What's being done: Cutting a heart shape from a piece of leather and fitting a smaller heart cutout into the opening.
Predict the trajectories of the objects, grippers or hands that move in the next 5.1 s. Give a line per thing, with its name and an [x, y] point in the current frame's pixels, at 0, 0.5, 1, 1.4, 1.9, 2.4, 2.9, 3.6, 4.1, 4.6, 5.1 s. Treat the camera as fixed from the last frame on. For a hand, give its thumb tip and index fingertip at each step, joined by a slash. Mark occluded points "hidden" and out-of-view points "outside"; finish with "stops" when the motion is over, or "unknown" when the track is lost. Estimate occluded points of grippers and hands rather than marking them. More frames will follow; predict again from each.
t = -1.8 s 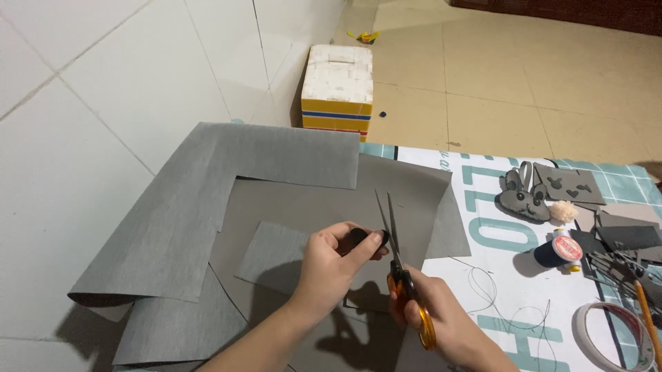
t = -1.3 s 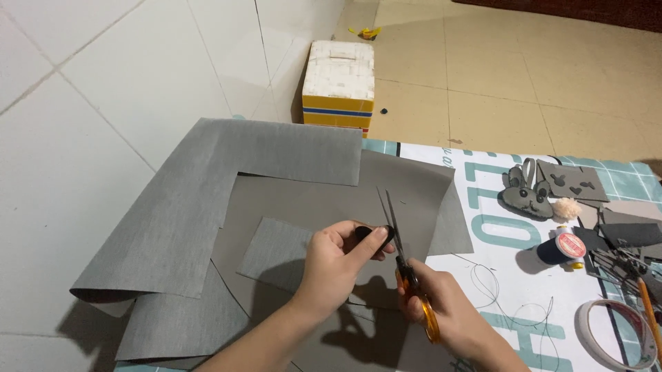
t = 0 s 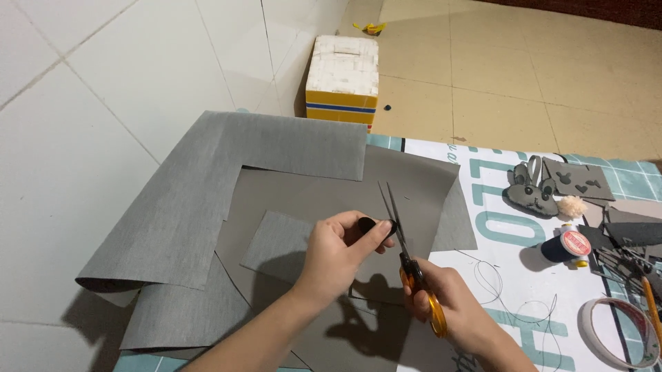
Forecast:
orange-handled scissors: [408, 259] [409, 257] [484, 219] [487, 228] stops
small black leather heart: [376, 226] [373, 222] [381, 224] [389, 228] [413, 249] [413, 246] [414, 250] [398, 261] [397, 260] [393, 264] [388, 262]
left hand: [388, 223]/[390, 238] [386, 222]/[386, 234] [390, 229]/[394, 219] [379, 221]/[401, 222] [402, 244]/[413, 247] [403, 240]/[412, 237] [393, 233]/[407, 230] [399, 278]/[410, 245] [398, 277]/[404, 253] [399, 282]/[403, 260] [395, 277]/[399, 251]
right hand: [416, 289]/[412, 298] [412, 281]/[416, 298] [483, 241]/[491, 256] [495, 251]/[510, 246] [425, 252]/[416, 252] [440, 245]/[423, 246] [432, 252]/[425, 258] [414, 258]/[415, 270] [412, 253]/[415, 264] [409, 262]/[409, 266] [412, 262]/[413, 265]

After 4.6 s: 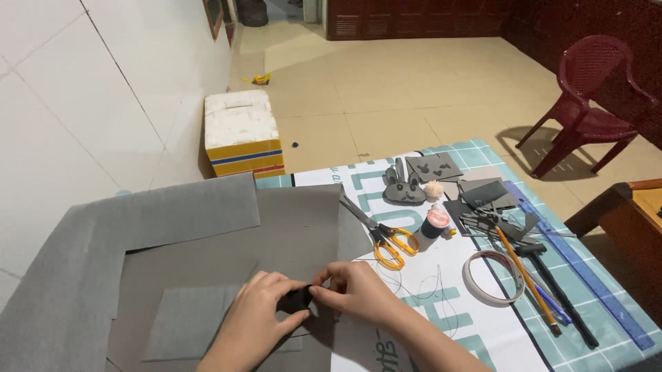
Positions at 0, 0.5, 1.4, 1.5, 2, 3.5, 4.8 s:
curved gray leather offcut: [520, 230] [520, 230] [520, 230] [520, 230] [529, 210] [511, 220] hidden
left hand: [309, 313]/[309, 290] [308, 309]/[307, 282] [296, 286]/[303, 271] [297, 289]/[302, 268] [299, 292]/[302, 274] [296, 291]/[305, 277] [299, 295]/[304, 295]
right hand: [312, 291]/[315, 294] [314, 289]/[318, 291] [540, 220]/[545, 228] [537, 218]/[539, 228] [558, 203]/[554, 205] [509, 215]/[506, 214] [495, 221]/[496, 220]

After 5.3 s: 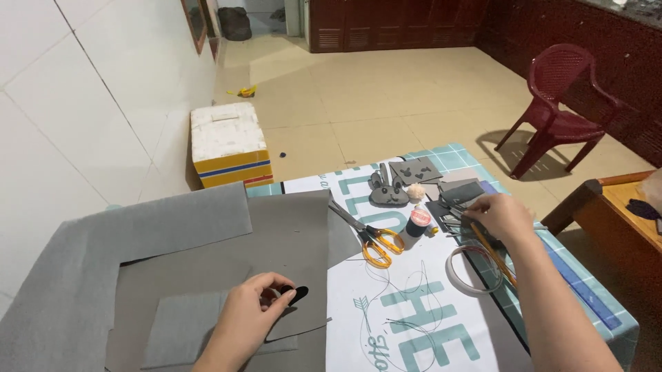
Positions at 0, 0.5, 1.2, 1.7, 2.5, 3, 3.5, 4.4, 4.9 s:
bunch of thin gray leather strips: hidden hidden [453, 212] [423, 213] [310, 290] [295, 287] [301, 283] [296, 292] [297, 293]
left hand: [291, 294]/[296, 294] [291, 294]/[298, 293] [293, 295]/[299, 294] [291, 287]/[293, 274] [305, 289]/[309, 295] [287, 284]/[294, 283] [287, 292]/[299, 276] [288, 291]/[297, 296] [288, 289]/[292, 295]
right hand: [466, 211]/[470, 215] [460, 229]/[462, 229] [461, 215]/[457, 217] [424, 204]/[428, 199] [315, 294]/[314, 296] [307, 293]/[298, 297] [308, 284]/[304, 293] [303, 293]/[304, 283] [301, 288]/[292, 274]

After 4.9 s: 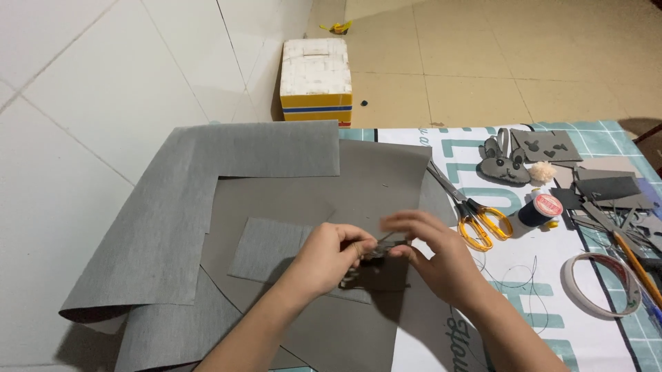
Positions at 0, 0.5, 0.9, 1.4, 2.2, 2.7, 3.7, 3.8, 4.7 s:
bunch of thin gray leather strips: [383, 247] [373, 249] [372, 249] [375, 250] [390, 234] [393, 242] [389, 243] [394, 245] [375, 261]
left hand: [375, 241]/[377, 248] [370, 239]/[372, 254] [366, 239]/[368, 245] [368, 241]/[370, 251] [368, 231]/[386, 220] [393, 251]/[396, 235] [381, 232]/[382, 231] [388, 241]/[388, 242] [376, 253]/[362, 264]
right hand: [389, 244]/[381, 226] [373, 253]/[367, 226] [361, 279]/[376, 244] [376, 256]/[390, 258] [400, 240]/[400, 259] [398, 244]/[393, 266] [396, 243]/[386, 277] [397, 246]/[400, 276] [375, 264]/[370, 279]

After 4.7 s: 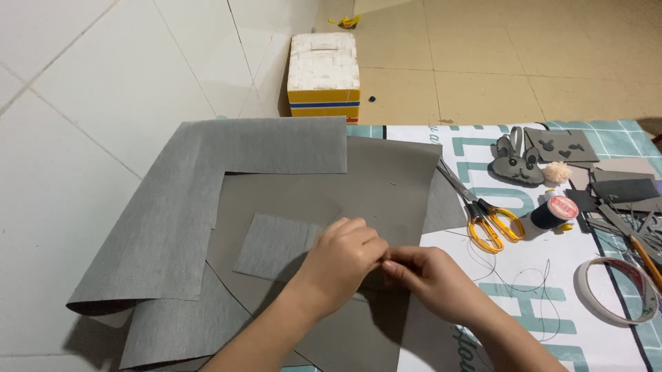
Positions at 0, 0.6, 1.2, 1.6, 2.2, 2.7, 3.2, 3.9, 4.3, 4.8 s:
small black leather heart: [378, 259] [378, 259] [395, 252] [398, 247] [385, 249] [381, 258] [376, 253] [372, 252] [370, 250] [374, 258]
bunch of thin gray leather strips: [384, 261] [405, 239] [401, 239] hidden hidden hidden hidden hidden hidden [409, 237]
left hand: [384, 253]/[370, 264] [376, 245]/[379, 232] [399, 252]/[384, 247] [402, 248]/[405, 237] [390, 248]/[384, 255] [373, 254]/[374, 250] [366, 250]/[366, 247] [362, 259]/[364, 254] [372, 249]/[364, 238] [373, 255]/[373, 257]
right hand: [384, 264]/[378, 279] [415, 238]/[401, 247] [407, 242]/[394, 243] [401, 247]/[396, 259] [391, 245]/[393, 270] [386, 254]/[391, 259] [382, 252]/[392, 254] [383, 265]/[383, 256] [381, 261]/[382, 256] [413, 243]/[401, 239]

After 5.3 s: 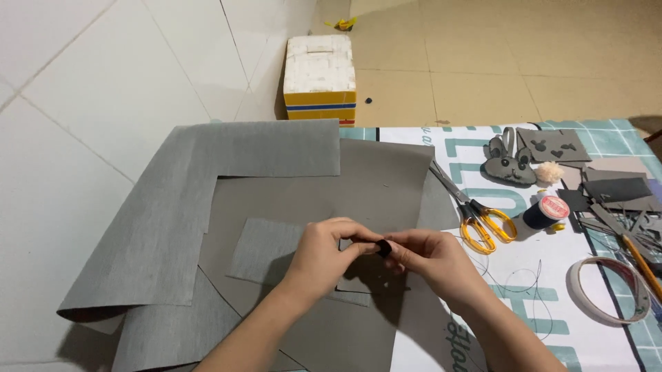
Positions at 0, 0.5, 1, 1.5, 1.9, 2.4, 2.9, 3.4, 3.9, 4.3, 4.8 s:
small black leather heart: [380, 248] [367, 239] [367, 236] [369, 241] [363, 228] [364, 227] [369, 233] [377, 241] [374, 248] [385, 255] [388, 244]
bunch of thin gray leather strips: [388, 251] [377, 259] [374, 266] [374, 266] [374, 266] [374, 266] [374, 266] [371, 265] [407, 243] [393, 253] hidden
left hand: [377, 246]/[383, 243] [364, 241]/[366, 242] [365, 241]/[366, 238] [367, 248]/[367, 244] [361, 232]/[362, 228] [363, 232]/[363, 235] [366, 235]/[371, 231] [375, 243]/[372, 238] [369, 257]/[367, 246] [382, 257]/[384, 251] [394, 245]/[393, 235]
right hand: [390, 247]/[376, 241] [386, 270]/[381, 233] [394, 260]/[394, 232] [393, 269]/[401, 248] [406, 247]/[412, 243] [627, 237]/[640, 219] [415, 254]/[410, 250] [391, 261]/[393, 261] [402, 250]/[400, 245] [396, 256]/[392, 250] [390, 260]/[387, 255]

